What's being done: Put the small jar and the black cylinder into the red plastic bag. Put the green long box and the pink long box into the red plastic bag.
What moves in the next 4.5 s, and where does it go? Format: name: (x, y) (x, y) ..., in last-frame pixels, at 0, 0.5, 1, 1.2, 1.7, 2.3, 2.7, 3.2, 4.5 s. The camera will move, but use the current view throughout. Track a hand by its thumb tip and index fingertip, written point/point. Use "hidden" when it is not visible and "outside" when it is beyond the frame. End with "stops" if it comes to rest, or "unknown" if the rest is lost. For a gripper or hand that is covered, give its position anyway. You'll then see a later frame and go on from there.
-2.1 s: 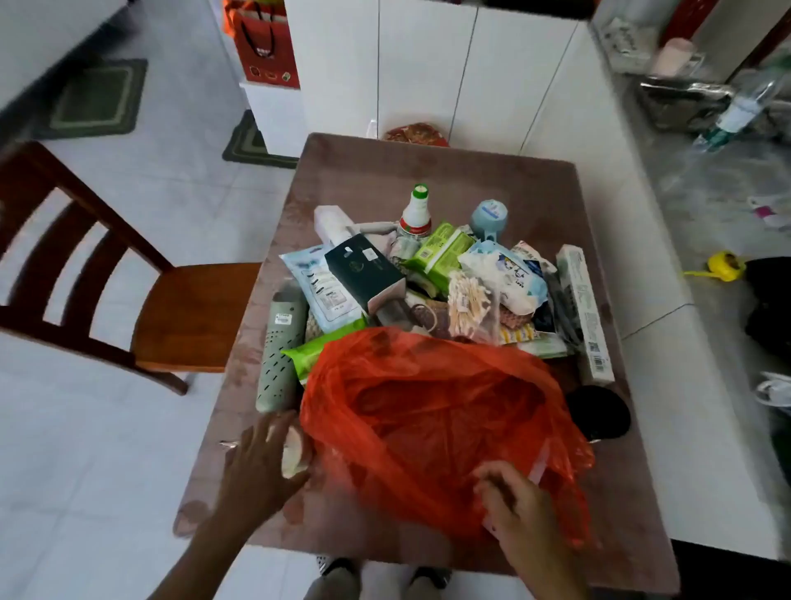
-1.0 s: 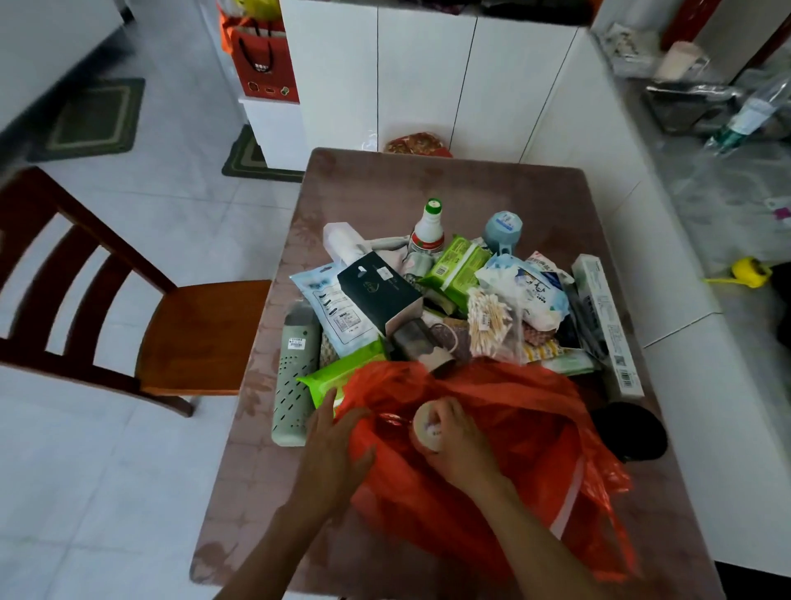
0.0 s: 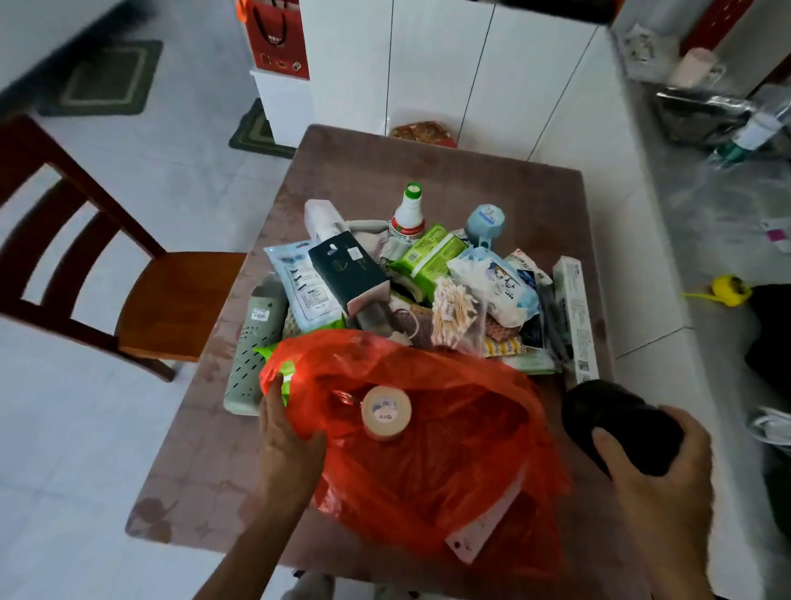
red plastic bag: (420, 452) (409, 449) (384, 442) (390, 440) (418, 441) (378, 410) (378, 410) (378, 410) (397, 445)
black cylinder: (622, 428) (316, 444) (333, 420) stops
smoky transparent mug: (378, 320) (378, 320) (379, 330) (395, 298) (380, 482) (352, 465) stops
long green perforated case: (256, 346) (256, 346) (256, 346) (256, 346) (256, 346) (259, 331) (222, 293) (486, 456) (472, 436)
left hand: (330, 426)/(283, 377) (280, 493)/(306, 416) (287, 472)/(328, 442) (291, 466)/(315, 426) (298, 485)/(324, 433) (271, 393)/(239, 363) (231, 358)/(191, 331) (440, 492)/(433, 425) (447, 582)/(465, 524)
right hand: (583, 436)/(642, 405) (320, 453)/(307, 409) (405, 323)/(410, 315) (443, 293)/(442, 290) (410, 465)/(401, 473) (400, 455)/(395, 441) (412, 438)/(402, 422) (484, 436)/(477, 429) (500, 501)/(503, 499)

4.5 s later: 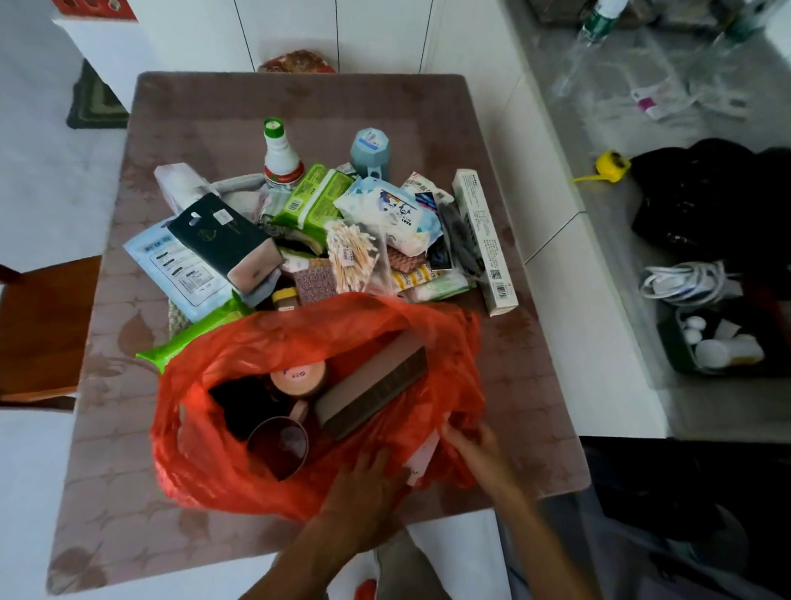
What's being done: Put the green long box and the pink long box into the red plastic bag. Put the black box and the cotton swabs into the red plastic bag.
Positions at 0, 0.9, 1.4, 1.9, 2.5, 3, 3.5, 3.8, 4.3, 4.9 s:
red plastic bag: (321, 408) (357, 398) (323, 396) (367, 394) (351, 420) (355, 413) (362, 413) (366, 406) (354, 414) (321, 426)
long white carton: (484, 241) (484, 241) (482, 234) (493, 236) (412, 429) (315, 465) stops
packaged black eye mask: (461, 241) (461, 241) (461, 241) (461, 241) (461, 241) (461, 241) (498, 247) (508, 270) (367, 433) (331, 381)
left hand: (404, 515)/(412, 457) (455, 467)/(449, 459) (378, 401)/(388, 387) (405, 511)/(407, 456) (374, 537)/(383, 493) (384, 522)/(386, 503) (369, 526)/(383, 484) (363, 508)/(389, 464) (330, 517)/(340, 500) (324, 513)/(332, 494)
right hand: (437, 426)/(443, 422) (582, 405)/(587, 393) (491, 291)/(505, 270) (498, 268)/(504, 259) (473, 404)/(452, 386) (440, 380)/(428, 365) (482, 297)/(494, 276) (499, 307)/(497, 298) (435, 451)/(397, 427) (363, 256)/(384, 247)

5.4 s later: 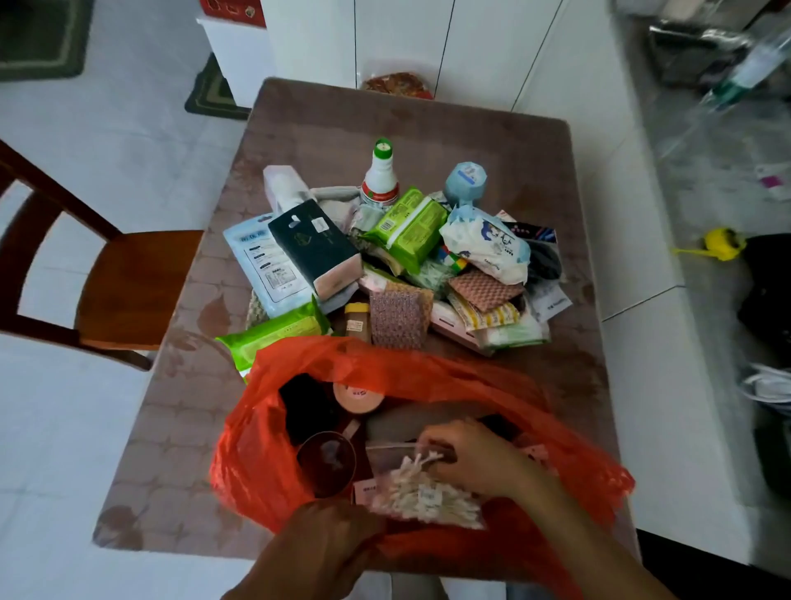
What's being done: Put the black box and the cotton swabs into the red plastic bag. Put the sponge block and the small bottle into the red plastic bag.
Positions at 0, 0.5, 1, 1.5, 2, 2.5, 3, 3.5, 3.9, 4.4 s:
purple sponge: (398, 318) (395, 317) (432, 312) (388, 447) stops
tan woven sponge: hidden hidden (388, 317) (388, 317) (394, 318) (430, 468) stops
small bottle with yellow cap: (357, 322) (357, 322) (357, 322) (357, 322) (357, 322) (357, 322) (355, 316) (474, 349) (483, 428) (537, 413)
left hand: (381, 552)/(400, 531) (362, 509)/(373, 499) (366, 550)/(387, 534) (373, 550)/(379, 530) outside/(375, 571) (385, 542)/(403, 519) unknown
right hand: (428, 471)/(416, 458) (416, 322)/(422, 282) (459, 319)/(474, 311) (434, 370)/(440, 353) (410, 315)/(420, 305) (461, 474)/(470, 439) (337, 323)/(374, 315) (475, 374)/(470, 355) (492, 451)/(498, 418) (475, 300)/(489, 270)

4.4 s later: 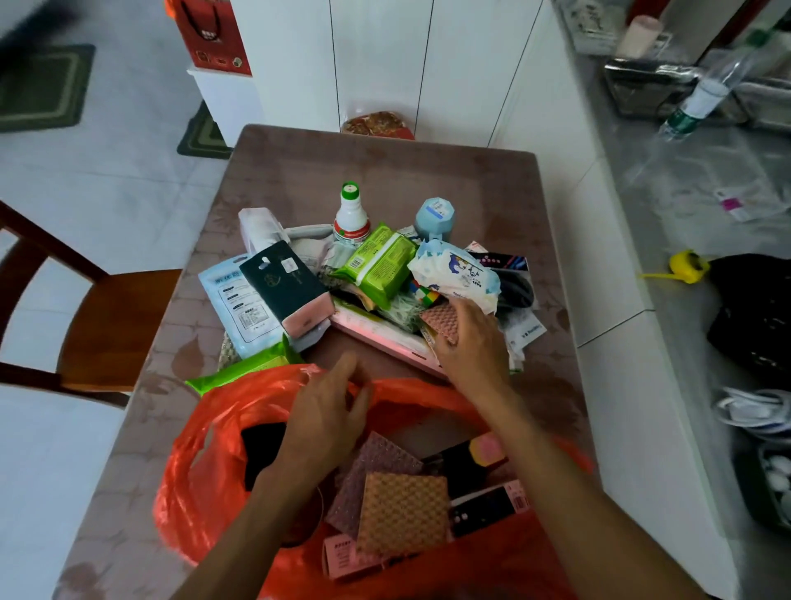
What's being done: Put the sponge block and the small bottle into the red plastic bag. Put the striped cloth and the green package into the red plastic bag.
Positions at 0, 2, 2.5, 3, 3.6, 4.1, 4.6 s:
red plastic bag: (377, 489) (392, 475) (379, 473) (380, 475) (404, 486) (387, 489) (362, 487)
pink woven sponge: (442, 322) hidden (386, 427) stops
yellow striped sponge cloth: hidden (406, 425) (404, 400) stops
green wipes pack: (245, 366) (245, 366) (221, 376) (200, 386) (463, 446) (460, 490) (460, 490)
long pink and white wrapped roll: (384, 336) (384, 336) (384, 336) (384, 336) (384, 336) (384, 336) (361, 330)
left hand: (366, 390)/(367, 388) (355, 409)/(387, 380) unknown
right hand: (440, 334)/(453, 304) (420, 434)/(412, 444) (450, 437)/(447, 419) (509, 444)/(550, 416) (604, 389)/(604, 424) (563, 397)/(561, 356) (406, 362)/(413, 331)

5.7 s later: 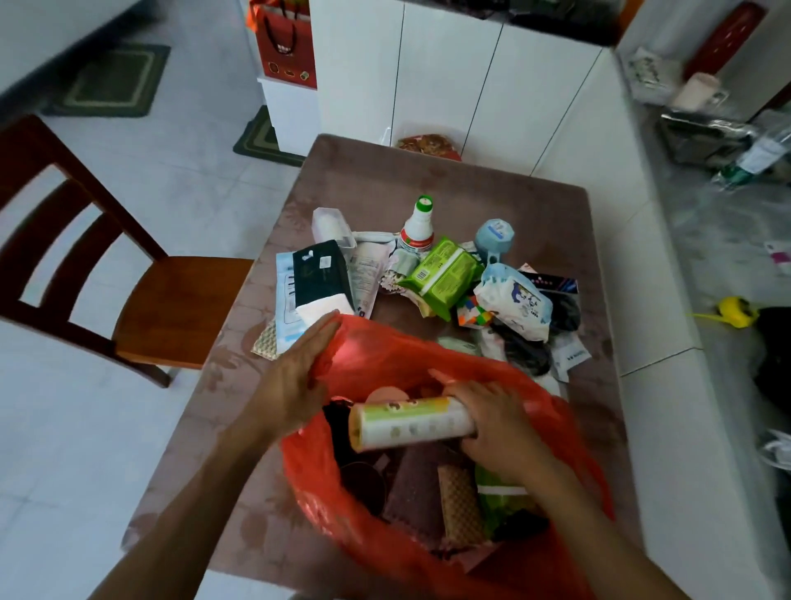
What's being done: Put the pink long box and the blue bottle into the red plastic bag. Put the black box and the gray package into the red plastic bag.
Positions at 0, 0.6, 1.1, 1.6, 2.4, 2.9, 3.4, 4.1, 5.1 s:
red plastic bag: (445, 464) (454, 449) (443, 443) (429, 458) (435, 436) stops
long pink and white wrapped roll: (414, 423) (446, 379) (445, 382) (464, 390) stops
small green-white patterned roll: (459, 346) hidden hidden (449, 350) (336, 396) (332, 397) hidden hidden hidden
dark green tissue pack: (323, 281) (323, 281) (323, 281) (323, 281) (323, 281) (318, 260) (409, 409) (411, 375) (406, 363)
packaged black eye mask: (524, 350) (524, 350) (524, 350) (524, 350) (524, 350) (524, 350) (524, 350) (549, 354) (475, 454)
left hand: (320, 387)/(336, 319) (346, 381)/(363, 313) (347, 378)/(368, 318) (319, 399)/(354, 401) (305, 361)/(319, 344) (328, 266)/(300, 252) (392, 449)/(395, 405) (409, 433)/(405, 392) (456, 485)/(465, 437)
right hand: (464, 437)/(442, 386) (456, 401)/(456, 358) (474, 377)/(466, 360) (441, 354)/(454, 338) (380, 416)/(368, 392) (452, 445)/(442, 425) (534, 356)/(534, 346) (570, 363)/(571, 361) (532, 326)/(555, 288)

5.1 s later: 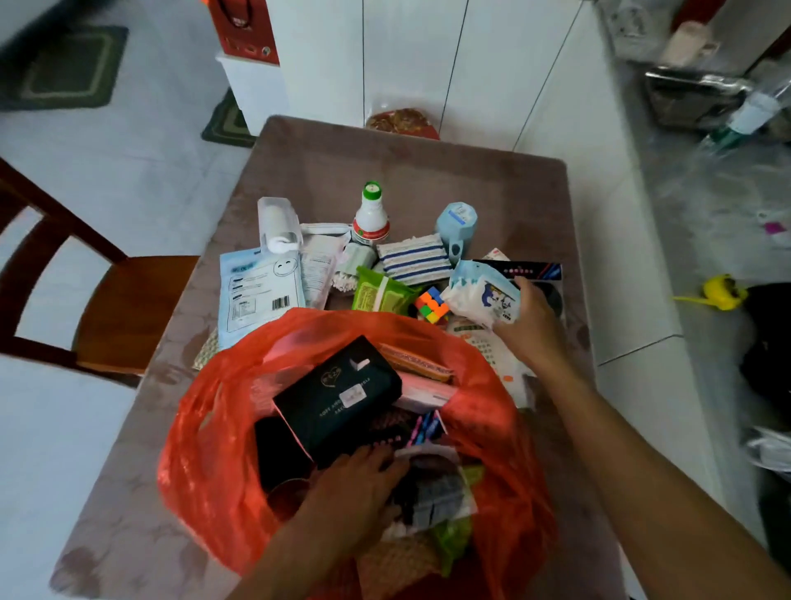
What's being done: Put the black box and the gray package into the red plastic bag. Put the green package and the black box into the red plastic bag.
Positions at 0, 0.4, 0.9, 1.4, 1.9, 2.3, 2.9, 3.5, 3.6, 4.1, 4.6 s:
red plastic bag: (358, 452) (358, 452) (358, 452) (358, 452) (358, 452) (358, 462) (367, 456) (393, 446) stops
dark green tissue pack: (337, 398) (337, 398) (337, 398) (337, 398) (337, 398) (337, 398) (337, 398) (337, 398) (337, 398) (337, 398) (321, 365)
packaged black eye mask: (420, 476) (407, 497) (407, 497) (407, 497) (407, 497) hidden hidden hidden hidden hidden hidden
blue and white wipes pack: (483, 294) (475, 290) (368, 470) (390, 445) (406, 436) stops
green and white disposable glove package: (498, 361) (498, 361) (498, 361) (489, 352) (541, 315) (358, 471) (338, 443) (360, 456) stops
packaged black eye mask: (538, 282) (538, 282) (538, 282) (538, 282) (538, 282) (538, 282) (538, 282) (538, 282) (568, 293) (553, 306) (420, 421)
left hand: (399, 511)/(413, 455) (354, 492)/(365, 463) (320, 451)/(327, 426) (371, 521)/(383, 460) (383, 598)/(363, 562) outside/(341, 587) (349, 503)/(354, 503) (434, 444)/(440, 425) (428, 442)/(435, 428) (408, 457)/(414, 449) (315, 374)/(343, 371)
right hand: (493, 324)/(518, 280) (473, 322)/(502, 284) (404, 483)/(368, 415) (500, 387)/(522, 382) (573, 377)/(595, 361) (412, 471)/(400, 448) (490, 510)/(513, 508) (564, 342)/(552, 339) (537, 322)/(538, 308) (551, 327)/(547, 317) (477, 472)/(434, 437)

